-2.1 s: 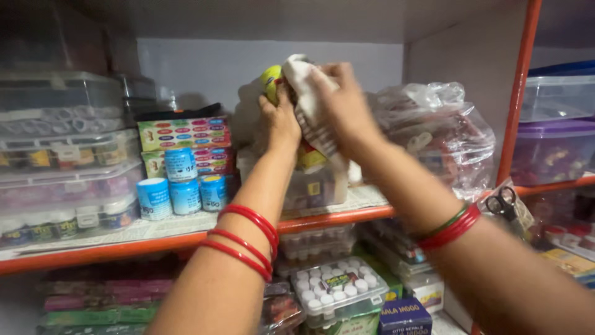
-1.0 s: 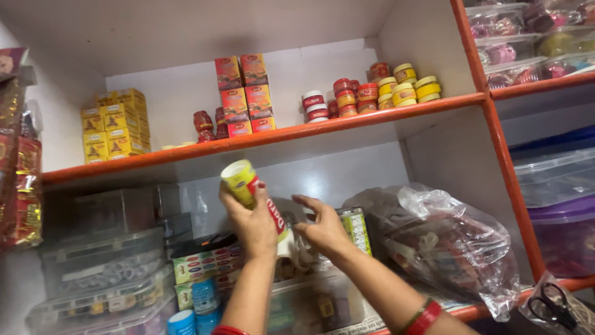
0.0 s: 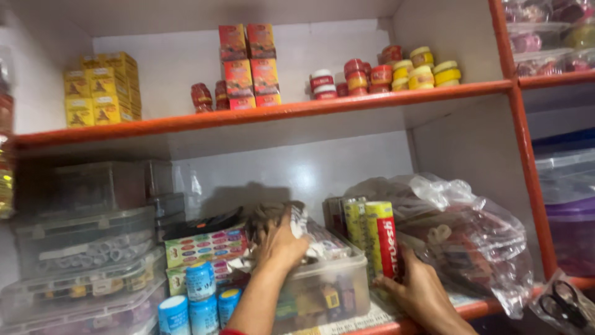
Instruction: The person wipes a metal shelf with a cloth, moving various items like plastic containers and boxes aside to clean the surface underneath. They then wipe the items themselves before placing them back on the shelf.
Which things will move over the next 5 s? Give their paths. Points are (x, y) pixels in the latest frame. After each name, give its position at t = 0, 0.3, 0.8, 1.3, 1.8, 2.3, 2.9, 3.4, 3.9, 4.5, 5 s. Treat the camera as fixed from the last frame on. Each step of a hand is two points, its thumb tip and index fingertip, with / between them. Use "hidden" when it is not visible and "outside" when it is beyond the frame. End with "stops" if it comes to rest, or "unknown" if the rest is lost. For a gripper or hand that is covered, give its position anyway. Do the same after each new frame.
white cloth: (288, 228) (282, 228) (284, 244) (303, 214) (276, 236) (264, 247) (264, 247) (268, 244) (261, 240) (261, 235) (239, 230)
small blue jar: (200, 280) (200, 280) (200, 280) (200, 280) (200, 280) (200, 280) (200, 280) (202, 278) (203, 269) (214, 268) (215, 268)
left hand: (307, 239)/(286, 204) (287, 231)/(290, 211) (289, 214)/(286, 212) (237, 232)/(240, 220) (259, 254)/(264, 249) (191, 232)/(201, 225) (210, 229)/(198, 224) (205, 276)/(163, 235) (198, 275)/(159, 237) (214, 276)/(190, 242) (213, 280)/(196, 249)
right hand: (377, 279)/(399, 245) (383, 291)/(402, 242) (290, 254)/(290, 197) (327, 206)/(333, 197) (284, 266)/(281, 243) (281, 260)/(276, 236) (280, 267)/(281, 239) (272, 252)/(300, 235) (270, 263)/(274, 234) (242, 264)/(255, 246) (249, 219)/(258, 202)

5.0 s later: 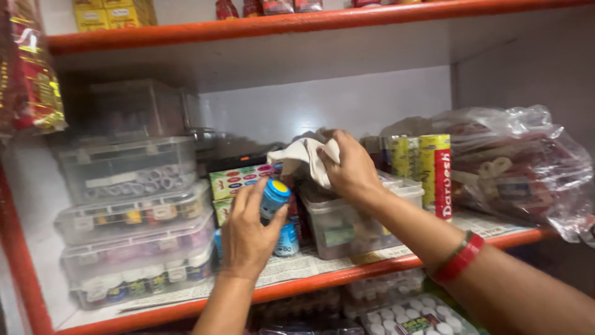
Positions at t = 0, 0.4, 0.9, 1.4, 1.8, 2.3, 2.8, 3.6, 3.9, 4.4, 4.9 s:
white cloth: (307, 160) (292, 178) (297, 168) (313, 172) (310, 172) (320, 169) (337, 165) (340, 162) (344, 160) (365, 162) (376, 165)
small blue jar: (273, 200) (276, 214) (265, 204) (240, 208) (243, 207) (243, 210) (245, 212) (240, 210) (239, 205) (244, 216) (238, 217)
left hand: (286, 208)/(266, 177) (291, 217)/(277, 182) (280, 207)/(255, 177) (252, 209)/(228, 194) (252, 215)/(228, 186) (252, 214)/(231, 192) (257, 210)/(237, 184) (261, 215)/(247, 189) (261, 213)/(248, 188) (253, 222)/(242, 199) (246, 224)/(233, 201)
right hand: (318, 148)/(324, 131) (296, 193)/(300, 176) (306, 201)/(281, 177) (315, 171)/(313, 157) (314, 169)/(312, 160) (320, 175)/(316, 162) (308, 184)/(323, 172) (313, 182)/(320, 163) (315, 183)/(323, 168) (317, 185)/(333, 180) (323, 183)/(336, 179)

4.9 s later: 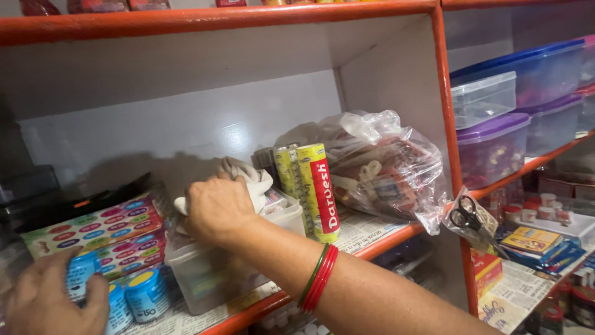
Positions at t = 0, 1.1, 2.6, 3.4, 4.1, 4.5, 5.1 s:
white cloth: (244, 184) (246, 183) outside (122, 156) (71, 139) (132, 136) (191, 111)
small blue jar: (82, 274) (69, 281) stops
left hand: (91, 283)/(65, 258) (196, 199)/(202, 179) outside outside outside outside outside
right hand: (177, 218)/(200, 208) (181, 215)/(187, 202) outside (92, 185)/(97, 157) (56, 177)/(55, 152) (134, 168)/(130, 146) (192, 134)/(195, 112)

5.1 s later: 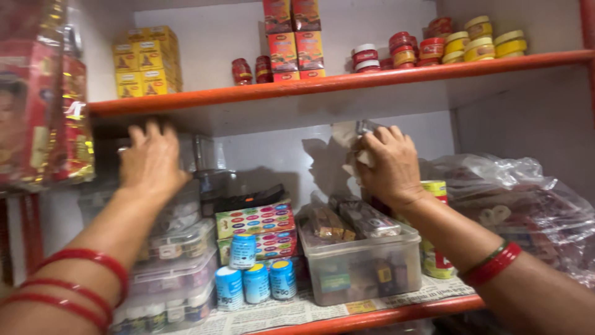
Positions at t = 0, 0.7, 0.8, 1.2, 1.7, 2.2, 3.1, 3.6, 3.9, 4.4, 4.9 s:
white cloth: (358, 144) (353, 146) (353, 145) (360, 141) (370, 139) (348, 150) (350, 144) (339, 147) (318, 148) (289, 151) (288, 148)
grey translucent lidded box: (144, 158) (155, 158) (171, 154) (284, 159) (356, 201) (340, 205) (335, 201) stops
clear box of white rolls: (144, 207) (144, 207) (144, 207) (144, 207) (144, 207) (144, 207) (136, 212) (122, 211) (125, 211) (121, 214) (126, 204)
left hand: (188, 177)/(166, 134) (187, 133)/(180, 125) (206, 130)/(198, 122) (309, 146)/(296, 130) (347, 192)/(351, 170) (326, 208)/(326, 174) (192, 207)/(167, 182) (178, 194)/(162, 182) (167, 192)/(154, 175) (200, 212)/(170, 171) (185, 211)/(147, 176)
right hand: (355, 160)/(362, 145) (356, 164)/(361, 149) (354, 165)/(361, 150) (362, 160)/(369, 146) (377, 159)/(381, 145) (358, 173)/(359, 156) (358, 168)/(362, 147) (350, 170)/(352, 153) (330, 169)/(331, 151) (299, 172)/(300, 157) (299, 171)/(301, 154)

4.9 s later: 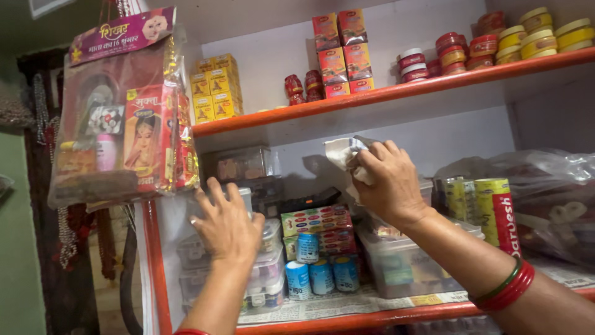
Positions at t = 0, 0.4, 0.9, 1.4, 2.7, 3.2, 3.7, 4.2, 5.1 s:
white cloth: (348, 156) (349, 159) (362, 161) (360, 163) (205, 224) (214, 225) (209, 227) (209, 234) (225, 230)
clear box of white rolls: (218, 209) (257, 188) (299, 184) (302, 181) (295, 188) stops
left hand: (259, 215)/(228, 186) (296, 195)/(269, 162) (329, 192)/(305, 166) (325, 187)/(311, 150) (192, 237)/(171, 210) (197, 239)/(180, 216) (196, 239)/(182, 219) (199, 242)/(187, 221) (203, 242)/(191, 221)
right hand: (359, 176)/(360, 161) (358, 177)/(360, 163) (372, 178)/(374, 163) (371, 182)/(371, 167) (198, 236)/(202, 224) (215, 238)/(217, 219) (209, 238)/(215, 225) (219, 241)/(217, 225) (221, 239)/(229, 221)

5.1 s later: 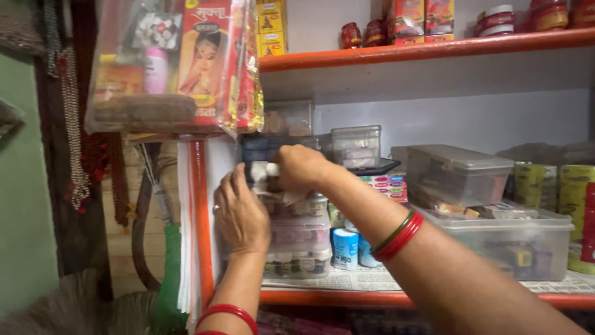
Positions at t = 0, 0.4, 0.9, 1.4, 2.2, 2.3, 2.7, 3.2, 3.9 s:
white cloth: (270, 179) (269, 183) (275, 168) (285, 217) (359, 158) (361, 153) (364, 135) (275, 199) (258, 203)
flat clear box of small bottles: (290, 205) (290, 205) (290, 205) (253, 198) (272, 182) (272, 183) (264, 173) (245, 151) (239, 150)
left hand: (249, 187)/(238, 163) (243, 188)/(237, 167) (242, 181)/(245, 183) (254, 206)/(249, 193) (275, 205)/(269, 155) (269, 202)/(267, 161) (243, 197)/(250, 152) (227, 181)/(221, 124) (226, 186)/(216, 133)
right hand: (266, 188)/(273, 170) (267, 191)/(265, 176) (268, 218)/(250, 192) (281, 294)/(263, 269) (357, 201)/(349, 181) (357, 187)/(350, 165) (365, 146)/(360, 126) (276, 191)/(271, 172) (258, 203)/(249, 175)

